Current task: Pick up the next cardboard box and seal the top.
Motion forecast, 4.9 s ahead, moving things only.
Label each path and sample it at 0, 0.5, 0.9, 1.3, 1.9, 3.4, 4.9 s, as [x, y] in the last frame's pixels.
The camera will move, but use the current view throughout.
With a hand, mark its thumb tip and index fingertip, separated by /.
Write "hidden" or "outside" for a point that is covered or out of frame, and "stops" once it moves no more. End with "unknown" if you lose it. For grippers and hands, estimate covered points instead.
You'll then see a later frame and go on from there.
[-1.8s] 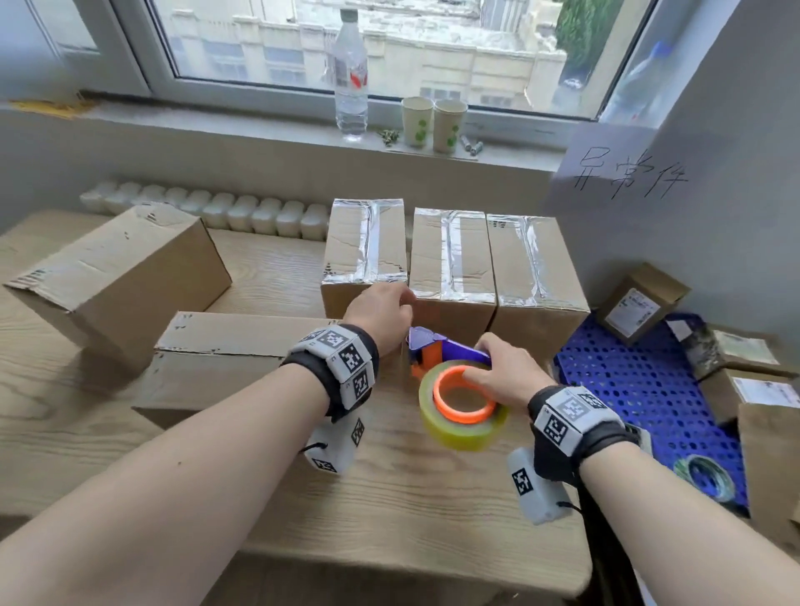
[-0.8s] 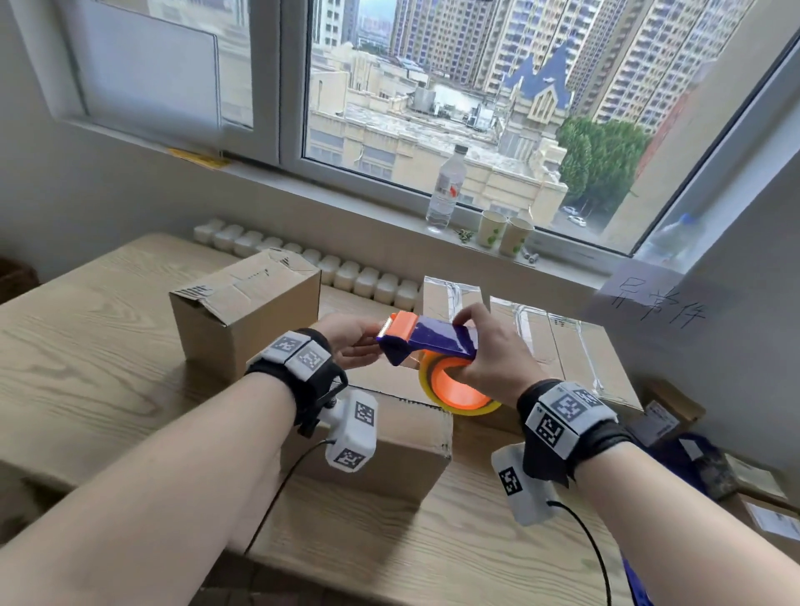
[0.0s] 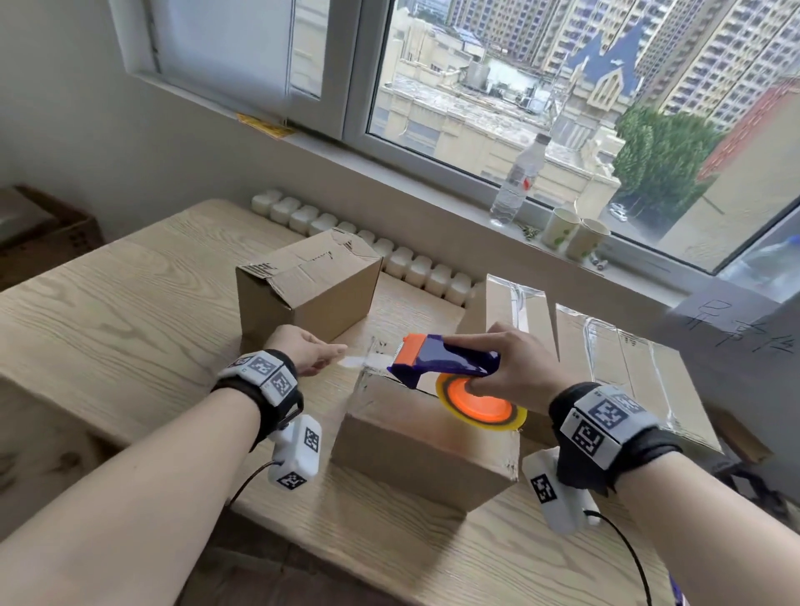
purple and orange tape dispenser: [465, 381] [459, 386] [457, 386] [459, 383] [514, 401] [571, 424] [596, 445]
brown cardboard box: [422, 431] [422, 431] [422, 431] [433, 432] [430, 426] [439, 428] [432, 419]
left hand: [347, 349]/[331, 357] [352, 361]/[343, 378] [355, 351]/[347, 366] [382, 346]/[366, 348] [384, 345]/[365, 358] [440, 389]/[439, 353] [501, 412]/[501, 374]
right hand: [464, 378]/[440, 331] [458, 383]/[429, 342] [454, 380]/[422, 337] [459, 383]/[437, 340] [536, 405]/[490, 368] [603, 430]/[546, 395] [634, 457]/[578, 412]

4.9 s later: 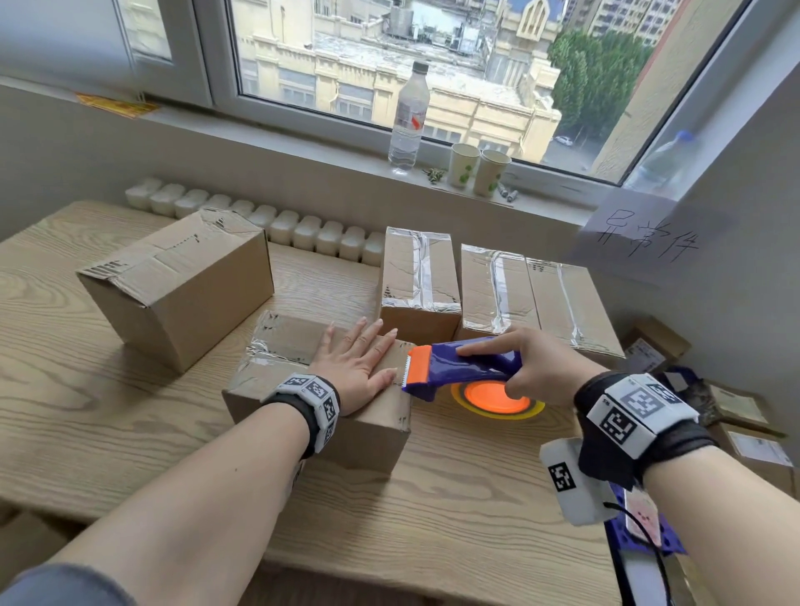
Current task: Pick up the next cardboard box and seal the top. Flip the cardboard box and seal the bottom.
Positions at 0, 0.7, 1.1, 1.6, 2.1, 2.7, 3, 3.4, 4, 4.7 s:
purple and orange tape dispenser: [476, 380] [488, 398] [476, 393] [479, 425] [503, 392] [390, 390] [360, 411] [333, 396] [282, 351] [358, 326]
brown cardboard box: [320, 390] [321, 391] [320, 388] [319, 384] [321, 384] [306, 399] [295, 398] [245, 405] [231, 413] [273, 384]
left hand: [395, 367]/[395, 327] [406, 369]/[395, 326] [416, 373]/[414, 326] [418, 381]/[413, 327] [405, 354]/[398, 315] [289, 374]/[273, 319] [271, 387]/[262, 325] [218, 380]/[194, 358] [230, 370]/[195, 368] [249, 310]/[249, 332]
right hand: [513, 383]/[455, 350] [521, 397]/[466, 373] [482, 383]/[440, 363] [485, 413]/[454, 385] [514, 393]/[508, 359] [407, 386]/[407, 375] [375, 407]/[376, 395] [345, 387]/[348, 383] [296, 351]/[299, 347] [369, 340]/[367, 294]

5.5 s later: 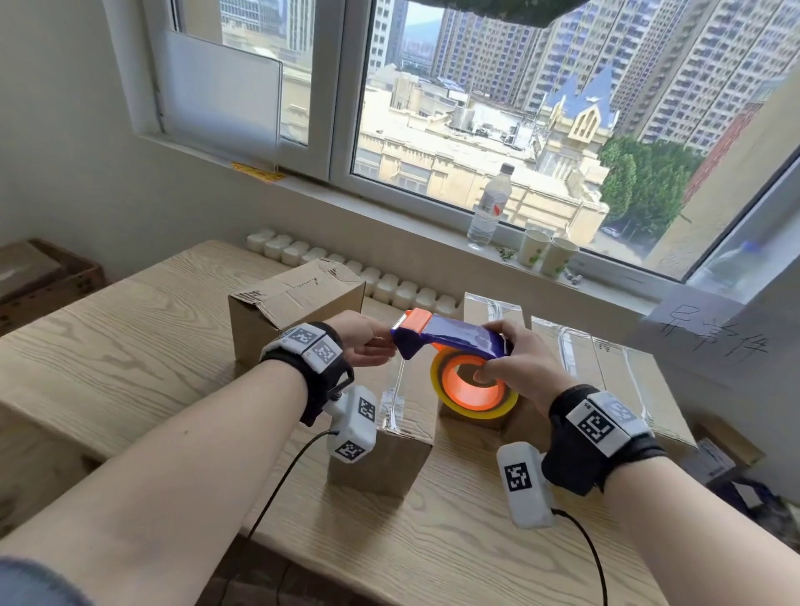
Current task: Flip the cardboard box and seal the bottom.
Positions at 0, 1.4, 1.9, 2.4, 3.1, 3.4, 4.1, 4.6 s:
purple and orange tape dispenser: [462, 364] [469, 430] [465, 431] [462, 430] [465, 428] [468, 428] [557, 447] [543, 467]
brown cardboard box: [390, 415] [390, 415] [390, 415] [390, 415] [394, 402] [400, 401] [410, 405] [410, 405]
left hand: [401, 334]/[397, 341] [339, 390]/[320, 410] [334, 399]/[310, 420] [334, 410]/[323, 431] [371, 398]/[347, 377] [391, 407]/[379, 371] [412, 419]/[384, 372] [413, 422]/[384, 372]
right hand: [476, 379]/[474, 333] [488, 445]/[453, 389] [477, 441]/[441, 390] [478, 441]/[436, 394] [477, 436]/[433, 392] [476, 438]/[433, 393] [570, 463]/[521, 411] [549, 476]/[503, 431]

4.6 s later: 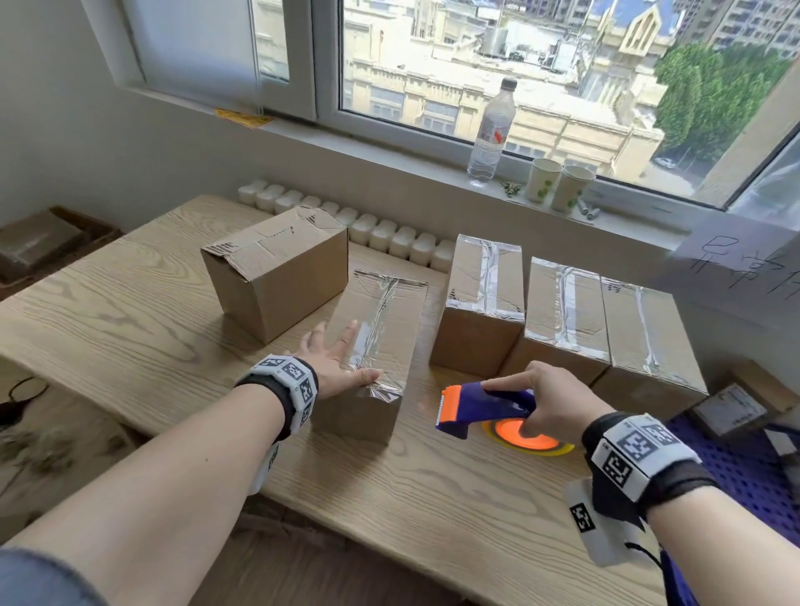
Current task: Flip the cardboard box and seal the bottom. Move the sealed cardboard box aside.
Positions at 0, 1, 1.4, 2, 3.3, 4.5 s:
purple and orange tape dispenser: [506, 417] [470, 446] [458, 434] [442, 426] stops
brown cardboard box: [372, 355] [371, 350] [369, 350] [362, 350] [357, 350] [343, 347]
left hand: [379, 372]/[355, 322] [379, 375]/[353, 320] [372, 362]/[352, 321] [336, 321]/[340, 300] [312, 390]/[350, 329] [350, 363]/[325, 312]
right hand: [522, 426]/[476, 380] [477, 435]/[445, 405] [461, 428]/[463, 400] [425, 353]/[426, 329] [391, 398]/[377, 347] [354, 371]/[367, 345]

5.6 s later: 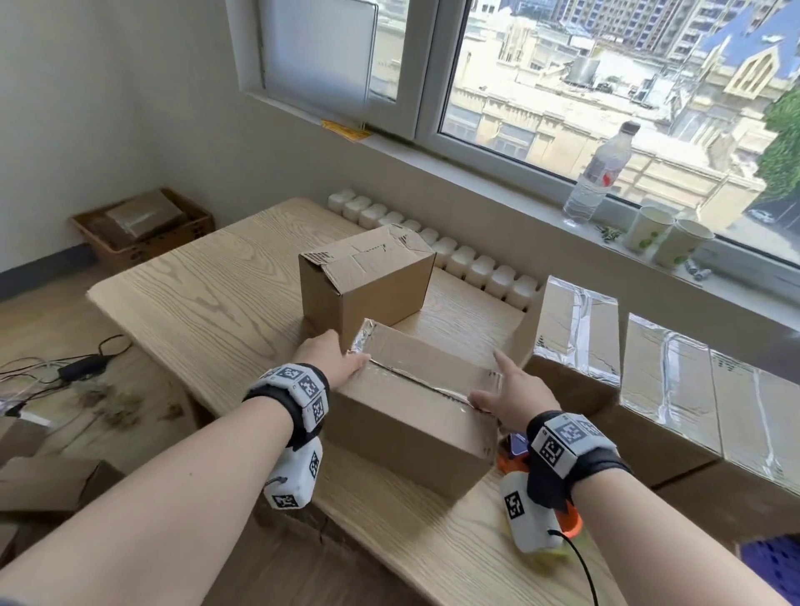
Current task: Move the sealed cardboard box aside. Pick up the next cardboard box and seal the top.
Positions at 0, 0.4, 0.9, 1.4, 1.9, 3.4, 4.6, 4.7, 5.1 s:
purple and orange tape dispenser: [525, 472] [525, 472] [525, 472] [547, 496] [570, 454] [515, 431] [517, 454] [517, 453] [503, 449]
brown cardboard box: [415, 406] [427, 407] [438, 388] stops
left hand: [368, 351]/[333, 341] [393, 365]/[366, 348] [470, 354]/[465, 317] [557, 402]/[553, 391] [547, 354]/[547, 346] [377, 362]/[365, 371] [383, 401]/[371, 428] [383, 403]/[363, 421] [406, 393]/[384, 393]
right hand: [473, 390]/[494, 350] [477, 398]/[498, 424] [533, 403]/[532, 417] [564, 508]/[560, 483] [582, 451]/[588, 440] [536, 444]/[504, 364] [524, 452]/[487, 389] [524, 452]/[488, 388] [506, 447]/[478, 382]

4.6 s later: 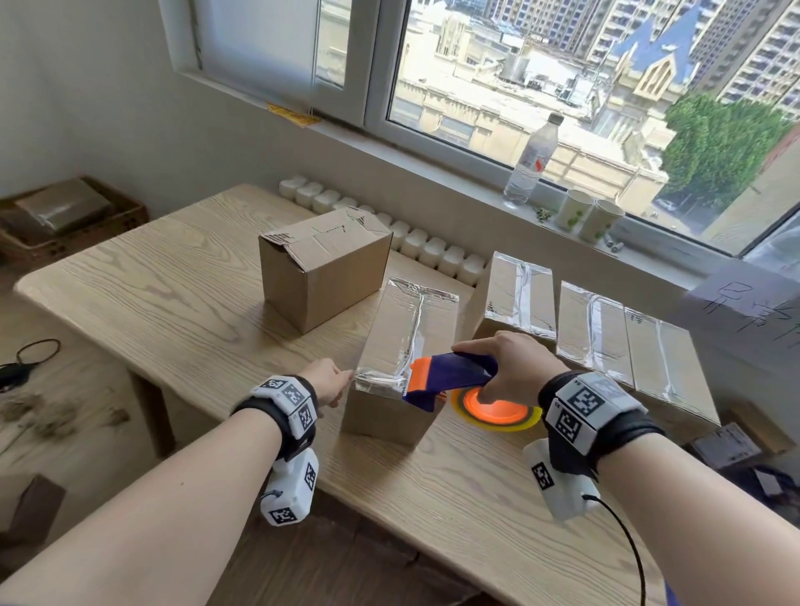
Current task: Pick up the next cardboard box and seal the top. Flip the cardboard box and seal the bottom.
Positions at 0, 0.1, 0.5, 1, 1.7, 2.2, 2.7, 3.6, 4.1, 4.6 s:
purple and orange tape dispenser: [478, 390] [478, 390] [466, 388] [483, 383] [566, 420] [528, 418] [517, 441] [487, 439] [478, 436] [478, 436]
left hand: [355, 366]/[345, 391] [355, 368]/[337, 387] [376, 357]/[355, 359] [398, 355]/[380, 323] [418, 371]/[389, 326] [417, 372]/[388, 326] [416, 373]/[386, 326] [407, 350]/[395, 318] [408, 356]/[397, 324] [408, 385]/[400, 325]
right hand: [482, 392]/[448, 344] [483, 392]/[449, 343] [467, 389]/[440, 339] [483, 393]/[450, 341] [569, 433]/[528, 370] [532, 420]/[489, 376] [519, 438]/[486, 408] [495, 441]/[501, 440] [444, 363]/[441, 344] [400, 389]/[424, 362]

